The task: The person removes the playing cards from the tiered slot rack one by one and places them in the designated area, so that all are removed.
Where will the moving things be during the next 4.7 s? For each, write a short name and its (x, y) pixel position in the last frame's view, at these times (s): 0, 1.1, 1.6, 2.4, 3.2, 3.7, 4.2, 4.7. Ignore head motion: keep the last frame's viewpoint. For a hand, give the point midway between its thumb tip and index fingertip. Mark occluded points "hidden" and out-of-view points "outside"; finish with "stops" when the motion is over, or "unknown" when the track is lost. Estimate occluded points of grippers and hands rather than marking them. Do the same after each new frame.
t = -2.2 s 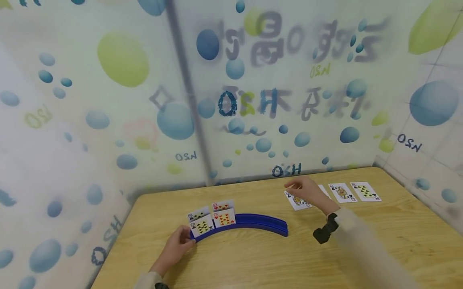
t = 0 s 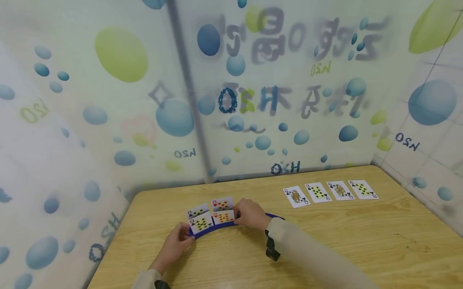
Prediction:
red hearts playing card: (224, 218) (226, 220) (231, 220) (266, 218) (317, 221) (316, 223) stops
right hand: (231, 221) (232, 218) (237, 217) (274, 216) (323, 223) (322, 224) stops

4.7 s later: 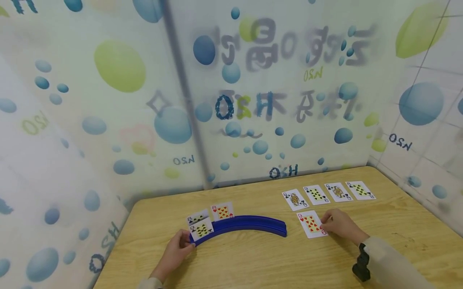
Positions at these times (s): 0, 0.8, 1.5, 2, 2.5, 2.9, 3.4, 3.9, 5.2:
red hearts playing card: (223, 212) (223, 212) (223, 212) (223, 212) (222, 212) (223, 213) (223, 212) (224, 208) (252, 196)
right hand: (318, 226) (314, 216) (258, 214) (237, 215) (229, 219) (229, 218) (230, 218) (231, 214) (258, 204)

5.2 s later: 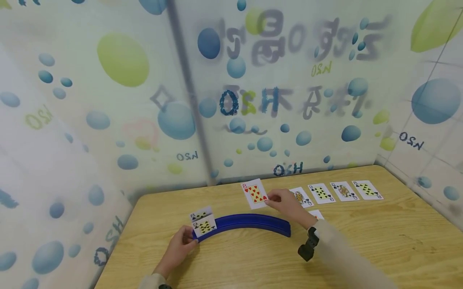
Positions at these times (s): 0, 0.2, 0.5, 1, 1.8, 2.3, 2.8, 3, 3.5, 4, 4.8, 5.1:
red hearts playing card: (255, 194) (265, 194) (279, 195) (304, 196) (338, 213) (340, 219) stops
right hand: (262, 202) (271, 202) (286, 202) (311, 203) (347, 218) (349, 223) (350, 225) (350, 225) (348, 219) (303, 211) (236, 221) (221, 224)

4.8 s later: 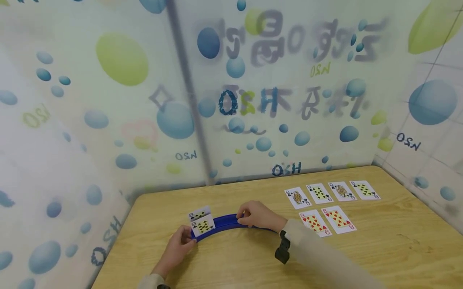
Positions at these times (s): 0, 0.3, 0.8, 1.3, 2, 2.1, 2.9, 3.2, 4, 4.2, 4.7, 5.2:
ten of spades playing card: (203, 226) (203, 226) (203, 226) (203, 227) (209, 220) (211, 218) (250, 195) (278, 190) (331, 191) (341, 193) (362, 200) (365, 212)
right hand: (234, 220) (220, 223) (210, 226) (210, 228) (216, 220) (218, 219) (256, 199) (284, 195) (336, 199) (347, 201) (370, 202) (375, 210)

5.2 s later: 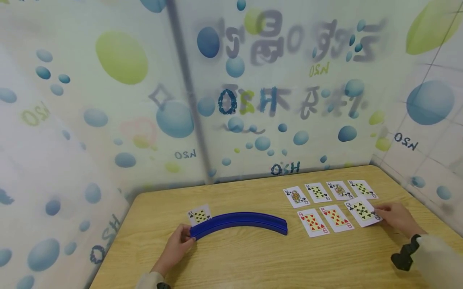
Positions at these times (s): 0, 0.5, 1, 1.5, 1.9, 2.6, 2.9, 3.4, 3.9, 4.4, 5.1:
right hand: (372, 209) (369, 215) (369, 216) (369, 217) (370, 212) (310, 203) (281, 207) (244, 213) (217, 213) (206, 219) (208, 217)

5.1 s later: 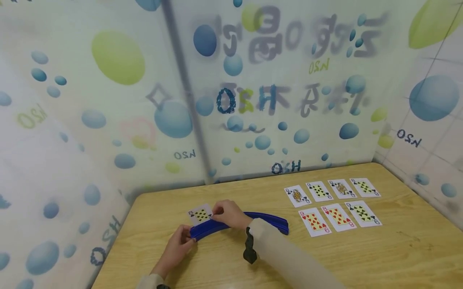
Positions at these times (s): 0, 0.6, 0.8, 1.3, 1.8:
black ten playing card: (200, 214) (210, 206) (215, 202) (239, 187) (273, 180)
right hand: (208, 217) (217, 209) (222, 206) (245, 195) (280, 188)

